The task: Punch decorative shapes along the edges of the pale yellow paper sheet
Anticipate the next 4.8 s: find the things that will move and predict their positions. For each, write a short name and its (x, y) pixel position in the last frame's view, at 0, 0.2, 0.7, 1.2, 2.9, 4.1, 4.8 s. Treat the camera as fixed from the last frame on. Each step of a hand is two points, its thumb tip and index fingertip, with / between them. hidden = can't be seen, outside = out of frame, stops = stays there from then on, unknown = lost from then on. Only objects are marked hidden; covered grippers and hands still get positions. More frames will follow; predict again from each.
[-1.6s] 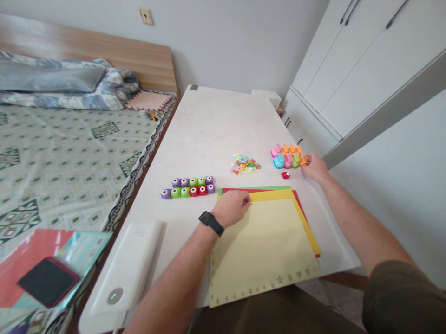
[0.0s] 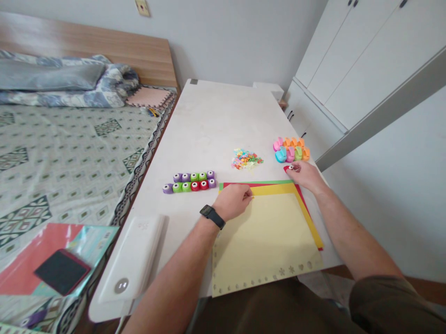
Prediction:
small purple craft punch: (177, 177) (177, 177) (177, 177) (177, 177) (184, 159) (261, 191) (261, 190)
right hand: (288, 170)/(291, 165) (287, 171)/(289, 167) (284, 169)/(286, 166) (283, 168)/(286, 166) (186, 159)/(189, 158) (264, 197)/(257, 187) (263, 197)/(257, 187)

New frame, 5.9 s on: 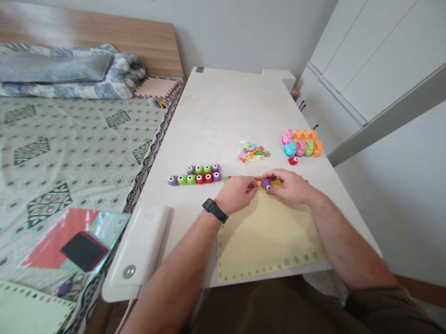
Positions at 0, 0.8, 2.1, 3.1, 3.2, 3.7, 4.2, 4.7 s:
small purple craft punch: (266, 185) (265, 189) (266, 189) (264, 190) (264, 190) (263, 190) (266, 186) (271, 170)
left hand: (255, 189)/(256, 192) (255, 188)/(257, 191) (256, 188)/(257, 192) (270, 202)/(263, 186) (270, 202)/(264, 187) (269, 201)/(263, 191) (261, 198)/(260, 186) (256, 194)/(256, 188)
right hand: (270, 191)/(262, 180) (268, 196)/(259, 184) (266, 197)/(262, 188) (266, 197)/(262, 193) (265, 197)/(262, 193) (264, 197)/(261, 193) (266, 194)/(261, 183) (274, 170)/(268, 169)

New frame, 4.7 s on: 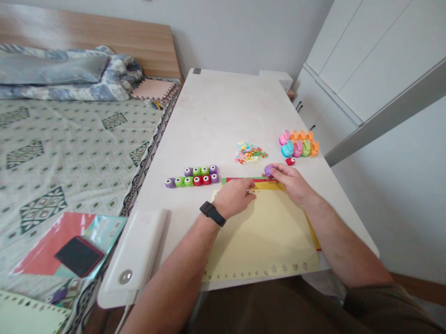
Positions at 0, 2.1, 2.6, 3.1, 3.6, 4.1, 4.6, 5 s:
small purple craft punch: (268, 171) (299, 162) stops
right hand: (271, 171)/(266, 170) (300, 164)/(299, 158) (300, 162)/(299, 157) (298, 163)/(298, 156) (292, 161)/(292, 157) (299, 164)/(297, 155) (298, 159)/(299, 151) (243, 158)/(243, 149)

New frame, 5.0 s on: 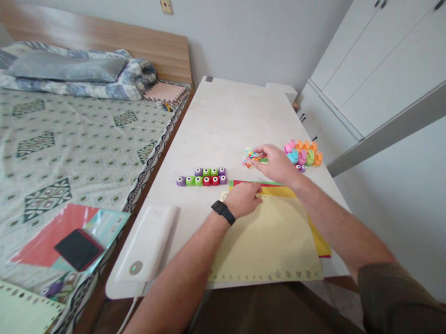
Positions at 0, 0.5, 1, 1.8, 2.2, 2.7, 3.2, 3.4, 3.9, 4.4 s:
small purple craft punch: (199, 172) (198, 172) (199, 158) (275, 185) (273, 189) (271, 190) (272, 190) (272, 192) stops
left hand: (260, 199)/(261, 193) (258, 194)/(266, 184) unknown
right hand: (253, 162)/(253, 153) (198, 173)/(199, 167) (201, 157)/(203, 157) (277, 189)/(275, 181) (275, 194)/(272, 185) (275, 194)/(271, 185) (275, 195)/(271, 186) (274, 197)/(270, 188) (273, 199)/(265, 187) (273, 200)/(266, 190)

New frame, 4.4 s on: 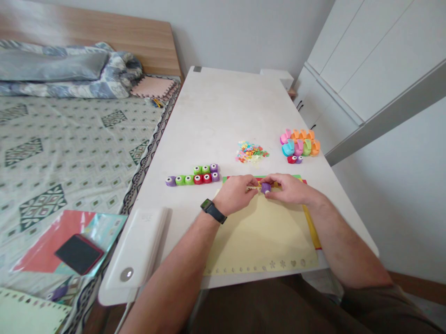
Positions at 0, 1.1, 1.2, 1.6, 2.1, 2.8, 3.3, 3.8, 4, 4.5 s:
small purple craft punch: (266, 188) (267, 189) (267, 189) (266, 189) (262, 190) (264, 188) (268, 172) (268, 167) stops
left hand: (257, 190)/(258, 187) (257, 190)/(258, 187) (256, 190)/(257, 187) (266, 199)/(262, 186) (266, 200)/(263, 191) (264, 201)/(260, 188) (255, 194)/(256, 188) stops
right hand: (268, 195)/(261, 185) (267, 196)/(261, 187) (267, 196)/(261, 187) (266, 196)/(260, 188) (264, 197)/(257, 191) (265, 196)/(258, 186) (269, 175)/(264, 170) (271, 165)/(265, 167) (269, 162)/(264, 164) (269, 162)/(264, 164)

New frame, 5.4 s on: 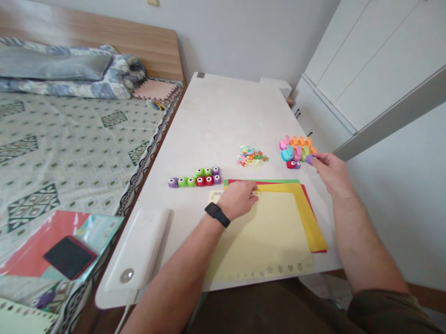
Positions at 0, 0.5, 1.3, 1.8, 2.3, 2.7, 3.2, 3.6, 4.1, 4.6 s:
small green craft punch: (199, 173) (199, 173) (199, 173) (199, 174) (197, 161) (253, 161) (265, 186) (266, 185) (265, 190) (267, 191)
right hand: (310, 159)/(312, 156) (306, 165)/(305, 163) (267, 154)/(267, 149) (201, 173)/(200, 167) (199, 161)/(201, 160) (255, 164)/(257, 160) (269, 189)/(268, 184) (268, 188)/(267, 183) (269, 195)/(262, 183) (269, 197)/(262, 185)

